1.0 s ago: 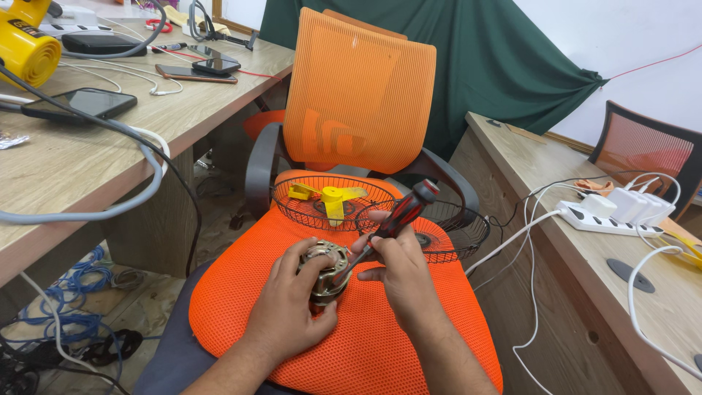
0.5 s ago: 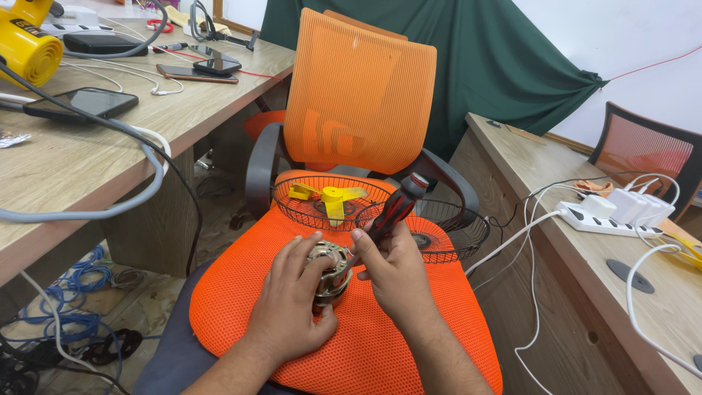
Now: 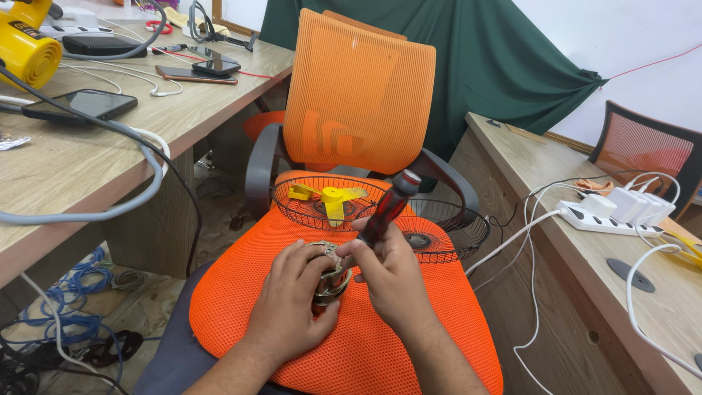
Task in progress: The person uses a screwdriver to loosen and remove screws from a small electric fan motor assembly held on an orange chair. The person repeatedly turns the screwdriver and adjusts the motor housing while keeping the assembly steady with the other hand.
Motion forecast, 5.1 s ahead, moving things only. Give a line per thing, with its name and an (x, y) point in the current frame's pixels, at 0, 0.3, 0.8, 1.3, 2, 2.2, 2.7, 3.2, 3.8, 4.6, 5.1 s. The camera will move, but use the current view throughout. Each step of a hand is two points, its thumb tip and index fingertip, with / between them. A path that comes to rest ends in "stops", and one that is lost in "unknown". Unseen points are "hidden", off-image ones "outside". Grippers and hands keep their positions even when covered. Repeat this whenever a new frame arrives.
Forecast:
red and black screwdriver: (381, 218) (380, 213) (397, 221) (385, 227) (395, 234) (394, 233) (390, 236) (399, 238) (403, 230) (391, 230) (391, 228)
small round metal fan motor: (327, 274) (327, 273) (324, 268) (319, 266) stops
left hand: (335, 303)/(330, 260) (343, 304)/(332, 259) (317, 296)/(320, 258) (332, 294)/(322, 260) (335, 290)/(327, 257) (332, 287)/(328, 258) (333, 288)/(326, 260) (333, 290)/(328, 277) (335, 292)/(333, 277) (334, 292)/(328, 278) (335, 291)/(326, 281)
right hand: (358, 243)/(358, 229) (354, 237)/(354, 230) (375, 230)/(378, 223) (358, 241)/(366, 235) (358, 255)/(369, 242) (359, 253)/(371, 239) (355, 258)/(366, 244) (363, 253)/(373, 240) (368, 246)/(376, 237) (355, 247)/(364, 239) (354, 248)/(363, 237)

